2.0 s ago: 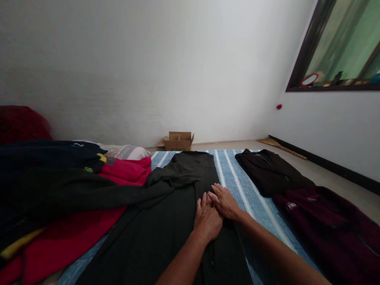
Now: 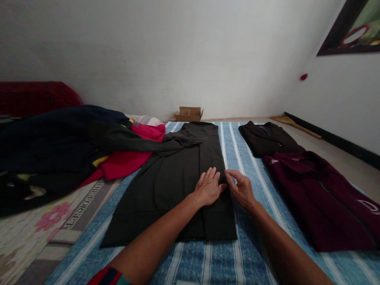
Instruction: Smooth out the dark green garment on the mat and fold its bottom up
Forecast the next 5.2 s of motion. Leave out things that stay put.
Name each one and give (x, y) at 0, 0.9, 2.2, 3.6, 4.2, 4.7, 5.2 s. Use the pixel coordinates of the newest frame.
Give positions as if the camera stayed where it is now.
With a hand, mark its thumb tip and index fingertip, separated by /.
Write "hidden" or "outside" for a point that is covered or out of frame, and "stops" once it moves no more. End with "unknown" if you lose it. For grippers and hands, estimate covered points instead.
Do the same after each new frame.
left hand: (226, 186)/(220, 174) (225, 189)/(220, 175) (216, 199)/(218, 189) (205, 248)/(209, 223) (206, 242)/(213, 239) (204, 250)/(204, 256) (194, 244)/(203, 243)
right hand: (228, 176)/(222, 175) (230, 185)/(230, 182) (226, 197)/(227, 200) (226, 193)/(227, 196) (225, 191)/(230, 204) (212, 232)/(209, 214) (214, 243)/(209, 240)

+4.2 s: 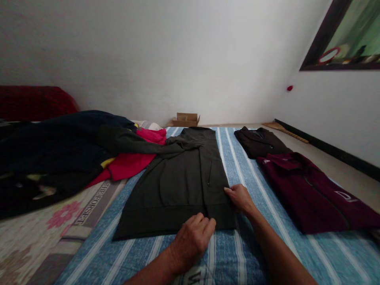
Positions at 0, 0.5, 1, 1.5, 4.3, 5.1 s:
left hand: (210, 230)/(216, 228) (209, 235)/(208, 242) (199, 231)/(207, 231) (194, 220)/(204, 220) (232, 187)/(224, 174) (229, 173)/(220, 163)
right hand: (225, 188)/(229, 199) (215, 223)/(211, 207) (217, 231)/(212, 229) (221, 236)/(214, 234) unknown

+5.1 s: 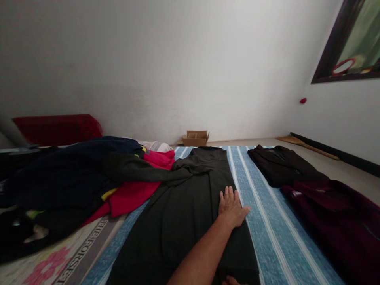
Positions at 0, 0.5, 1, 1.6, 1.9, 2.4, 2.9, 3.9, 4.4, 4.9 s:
dark green jacket: (193, 201) (192, 203) (196, 194) (197, 188) (196, 189) (198, 186) (198, 188) (200, 185) (200, 190) (200, 189)
left hand: (250, 207)/(237, 191) (194, 182)/(193, 177) (176, 170)/(175, 168) (179, 159)/(182, 157) (180, 167)/(179, 165) (187, 140)/(186, 141) (205, 185)/(202, 188) (203, 165)/(204, 170) (206, 168)/(207, 166) (206, 166)/(207, 165)

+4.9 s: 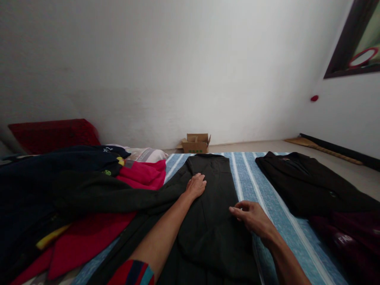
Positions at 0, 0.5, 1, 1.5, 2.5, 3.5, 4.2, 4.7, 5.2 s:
dark green jacket: (196, 215) (196, 215) (197, 219) (196, 223) (193, 239) (189, 250) (189, 244) (188, 234) (188, 233)
left hand: (205, 181)/(206, 179) (203, 179)/(205, 178) (204, 179)/(205, 179) (198, 186)/(200, 182) (242, 268)/(229, 231) outside (212, 252)/(212, 246) (196, 221)/(200, 222) (199, 222)/(200, 229)
right hand: (230, 209)/(233, 216) (234, 224)/(238, 223) (220, 225)/(225, 233) (227, 211)/(230, 218) (231, 212)/(235, 217) (231, 214)/(234, 218) (226, 210)/(228, 213) (212, 225)/(214, 231) (211, 226)/(214, 231)

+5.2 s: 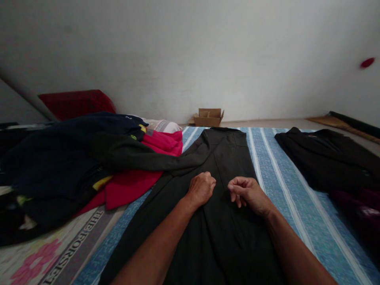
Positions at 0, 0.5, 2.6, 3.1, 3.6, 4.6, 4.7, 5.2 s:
dark green jacket: (203, 191) (204, 191) (206, 201) (206, 201) (206, 201) (205, 208) stops
right hand: (227, 186)/(229, 191) (227, 186)/(229, 190) (228, 187)/(229, 189) (230, 190)/(232, 190) (234, 193)/(238, 193) outside outside outside

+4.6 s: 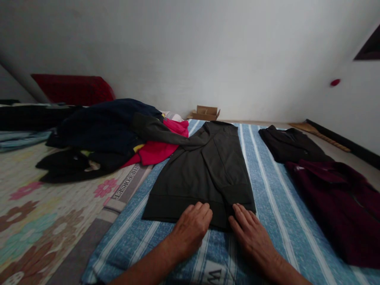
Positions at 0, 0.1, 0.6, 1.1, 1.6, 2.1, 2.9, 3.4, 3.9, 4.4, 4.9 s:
dark green jacket: (208, 164) (208, 164) (206, 166) (205, 165) (205, 170) (207, 173) (207, 169) stops
left hand: (199, 223)/(212, 220) (200, 221)/(212, 218) (194, 213)/(204, 210) (188, 210)/(198, 206) (182, 225)/(197, 219) (193, 235)/(192, 226) (179, 194)/(181, 184) (161, 183)/(157, 179) (158, 184)/(156, 183) (160, 189)/(161, 185) (174, 233)/(180, 232)
right hand: (239, 228)/(229, 219) (242, 227)/(230, 219) (242, 218)/(231, 216) (252, 216)/(235, 216) (249, 234)/(236, 234) (243, 246)/(241, 244) (215, 225)/(214, 205) stops

